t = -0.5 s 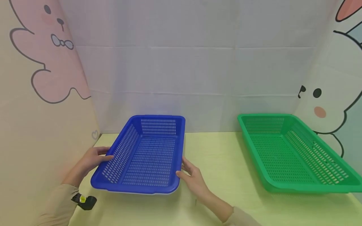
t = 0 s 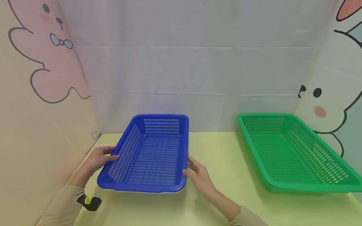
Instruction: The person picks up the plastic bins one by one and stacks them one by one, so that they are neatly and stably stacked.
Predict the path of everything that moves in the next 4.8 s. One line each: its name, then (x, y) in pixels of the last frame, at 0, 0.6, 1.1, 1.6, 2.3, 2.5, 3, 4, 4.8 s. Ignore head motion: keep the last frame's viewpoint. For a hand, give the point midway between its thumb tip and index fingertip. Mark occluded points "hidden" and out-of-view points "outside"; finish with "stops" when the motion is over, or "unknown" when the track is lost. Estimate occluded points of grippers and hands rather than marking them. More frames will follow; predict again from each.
blue plastic basket: (150, 154) (156, 152) (160, 152) stops
white plastic basket: (150, 157) (156, 156) (160, 155) stops
left hand: (116, 153) (121, 153) (125, 154) (125, 153) (125, 153) (124, 152) (138, 135) (201, 121) (241, 135)
right hand: (184, 161) (191, 160) (195, 159) (196, 160) (195, 160) (194, 160) (205, 155) (255, 125) (293, 122)

